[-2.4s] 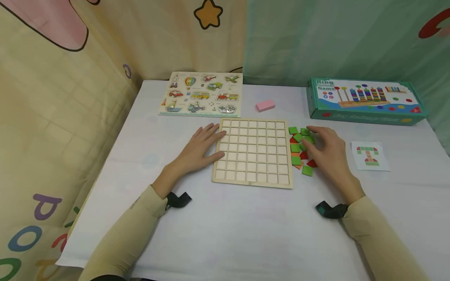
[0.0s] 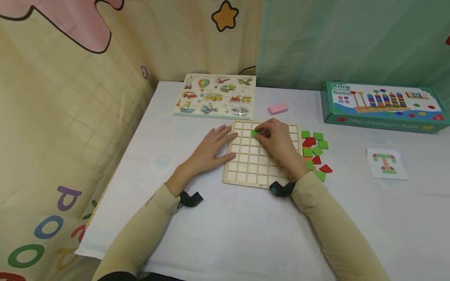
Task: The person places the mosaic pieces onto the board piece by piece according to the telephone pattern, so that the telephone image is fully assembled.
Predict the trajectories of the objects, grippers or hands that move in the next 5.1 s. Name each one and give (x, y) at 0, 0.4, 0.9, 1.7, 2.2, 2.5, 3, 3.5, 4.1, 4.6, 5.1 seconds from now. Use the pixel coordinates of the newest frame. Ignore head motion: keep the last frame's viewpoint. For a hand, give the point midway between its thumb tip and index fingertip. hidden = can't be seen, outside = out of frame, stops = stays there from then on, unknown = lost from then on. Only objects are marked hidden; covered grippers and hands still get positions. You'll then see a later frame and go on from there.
green square tile: (306, 134) (306, 134) (306, 134) (306, 134) (306, 134) (305, 129) (276, 132) (273, 135) stops
right hand: (254, 134) (255, 133) (272, 125) (304, 131) (304, 133) (304, 129) (277, 130) (274, 132) (312, 130) (321, 139) (318, 134)

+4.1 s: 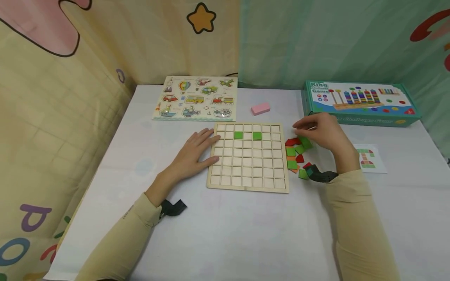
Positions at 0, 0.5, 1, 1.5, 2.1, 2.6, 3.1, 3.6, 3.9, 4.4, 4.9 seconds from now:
green square tile: (302, 138) (301, 138) (297, 134) (262, 132) (249, 136) stops
right hand: (294, 129) (304, 138) (300, 133) (264, 130) (251, 133) (247, 136) (246, 137) (254, 134) (253, 136) (265, 131) (286, 140)

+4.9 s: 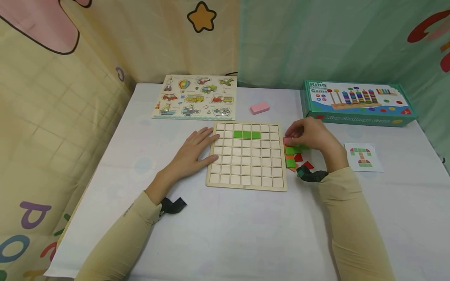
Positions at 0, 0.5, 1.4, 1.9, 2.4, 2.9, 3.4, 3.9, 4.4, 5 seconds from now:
red quarter-circle tile: (288, 142) (288, 136) (265, 133) stops
red quarter-circle tile: hidden hidden hidden hidden hidden (286, 136) (283, 127) (235, 131) (228, 135) (229, 135)
right hand: (285, 139) (285, 133) (263, 132) (263, 134) (280, 130) (285, 137) (279, 130) (234, 127) (225, 132) (248, 131)

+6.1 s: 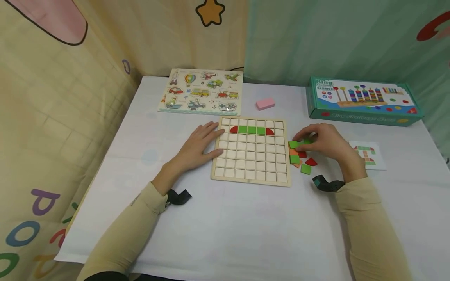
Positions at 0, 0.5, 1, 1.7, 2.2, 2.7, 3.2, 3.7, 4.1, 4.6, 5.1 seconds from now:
green square tile: (293, 144) (292, 143) (275, 139) (270, 139) stops
green square tile: (308, 141) (308, 141) (308, 141) (308, 141) (308, 141) (310, 142) (281, 132) (236, 135) stops
right hand: (295, 144) (294, 141) (277, 134) (272, 139) (301, 137) (308, 143) (282, 129) (233, 130) (230, 135) (236, 140) (284, 141)

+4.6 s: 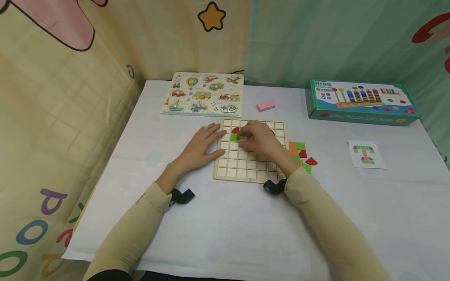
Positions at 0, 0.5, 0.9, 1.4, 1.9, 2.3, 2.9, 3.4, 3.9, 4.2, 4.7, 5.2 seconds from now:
orange square tile: (292, 145) (293, 146) (293, 146) (290, 136) (257, 146) (252, 147) stops
green square tile: (295, 159) (295, 159) (295, 159) (295, 159) (295, 159) (295, 159) (295, 159) (295, 159) (295, 152) (294, 150) (268, 159) (262, 164)
right hand: (237, 141) (285, 141) (292, 145) (289, 134) (258, 143) (252, 147) (274, 138) (292, 151) (291, 152) (290, 150) (266, 156) (259, 163)

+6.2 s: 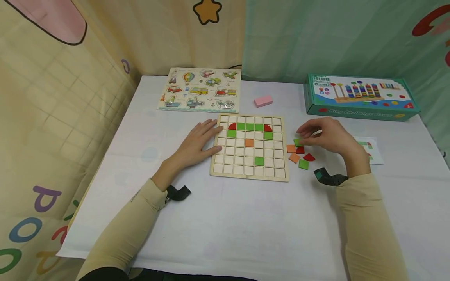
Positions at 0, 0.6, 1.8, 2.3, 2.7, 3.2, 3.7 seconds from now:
green square tile: (298, 142) (299, 142) (249, 159) stops
right hand: (297, 139) (297, 141) (247, 157) (262, 146) (291, 136) (287, 149) (289, 145)

